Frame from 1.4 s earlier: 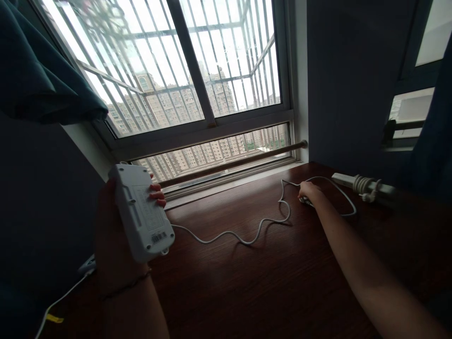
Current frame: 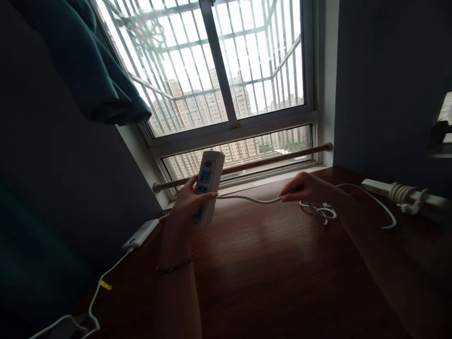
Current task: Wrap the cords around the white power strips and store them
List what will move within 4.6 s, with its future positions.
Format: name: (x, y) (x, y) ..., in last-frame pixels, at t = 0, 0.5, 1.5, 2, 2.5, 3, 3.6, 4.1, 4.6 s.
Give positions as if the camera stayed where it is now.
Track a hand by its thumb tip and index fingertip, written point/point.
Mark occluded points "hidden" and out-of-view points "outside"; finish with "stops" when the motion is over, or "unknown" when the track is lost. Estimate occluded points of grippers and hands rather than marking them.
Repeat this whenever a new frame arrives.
white power strip with blue sockets and cord: (208, 186) (239, 194) (247, 180) (272, 210) (272, 193) (238, 188) (265, 200) (283, 213) (283, 184)
left hand: (218, 192)/(209, 177) (233, 205)/(241, 184) (247, 196)/(239, 186) (255, 216)/(267, 198) (264, 215)/(263, 194) (236, 182)/(247, 187) (262, 221)/(261, 202) (261, 216)/(276, 200) (267, 209)/(269, 194)
right hand: (283, 203)/(279, 201) (323, 155)/(319, 155) (271, 192)/(274, 192) (273, 196)/(267, 193) (263, 196)/(262, 210) (278, 194)/(284, 197) (274, 202)/(275, 195) (278, 213)/(273, 185) (278, 180)/(265, 190)

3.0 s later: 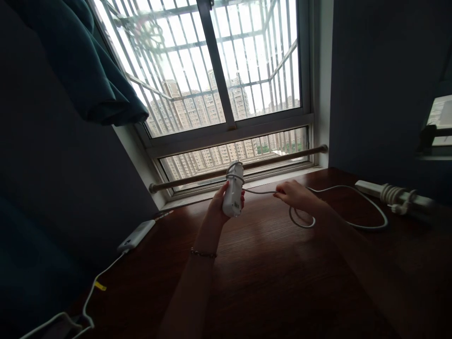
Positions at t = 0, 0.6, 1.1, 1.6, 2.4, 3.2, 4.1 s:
white power strip with blue sockets and cord: (234, 189) (260, 201) (277, 214) (277, 185) (234, 182) (284, 217) (249, 184)
left hand: (232, 183)/(242, 188) (258, 221)/(256, 203) (255, 216)/(270, 200) (261, 210)/(264, 195) (242, 192)/(238, 191) (261, 217)/(278, 200) (258, 192)/(251, 196)
right hand: (273, 195)/(279, 198) (269, 203)/(269, 196) (272, 213)/(268, 186) (272, 181)/(261, 191) (279, 182)/(280, 186) (280, 204)/(282, 192) (276, 191)/(275, 192)

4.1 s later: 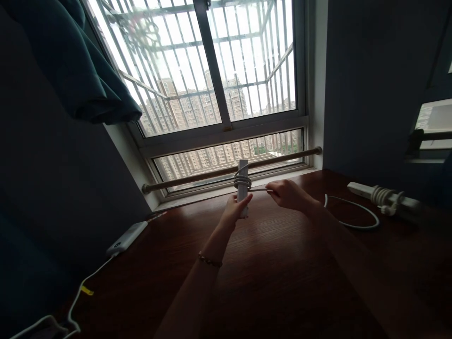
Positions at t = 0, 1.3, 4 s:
white power strip with blue sockets and cord: (243, 186) (259, 179) (268, 218)
left hand: (252, 194)/(246, 197) (255, 207)/(252, 184) unknown
right hand: (270, 193)/(269, 194) (265, 193)/(272, 198) (264, 210)/(268, 200)

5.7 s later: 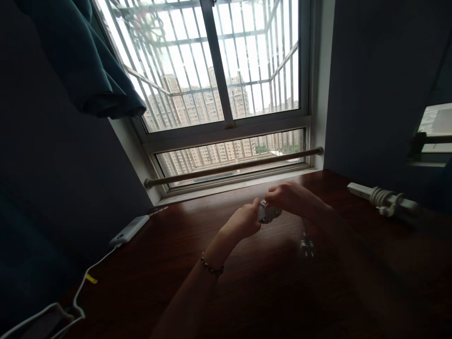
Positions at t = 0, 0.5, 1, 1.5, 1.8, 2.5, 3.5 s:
white power strip with blue sockets and cord: (267, 211) (287, 232) (256, 172) (225, 174) (244, 180) (244, 175) (248, 169)
left hand: (256, 224)/(261, 210) (257, 238)/(275, 220) (238, 203)/(244, 191) (225, 189)/(234, 184) (246, 198)/(246, 194) (247, 195)/(239, 190) (248, 199)/(237, 178)
right hand: (268, 205)/(276, 205) (272, 215)/(279, 197) unknown

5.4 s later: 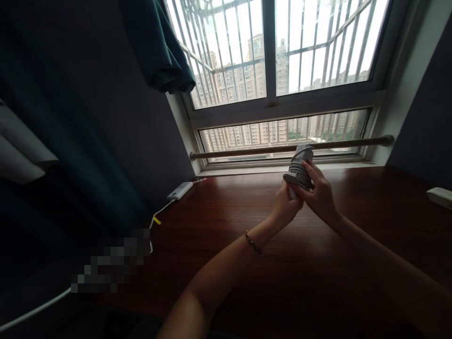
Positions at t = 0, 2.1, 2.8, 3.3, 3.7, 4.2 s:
white power strip with blue sockets and cord: (299, 171) (291, 187) (294, 190) stops
right hand: (292, 185)/(302, 161) (296, 198)/(290, 199) stops

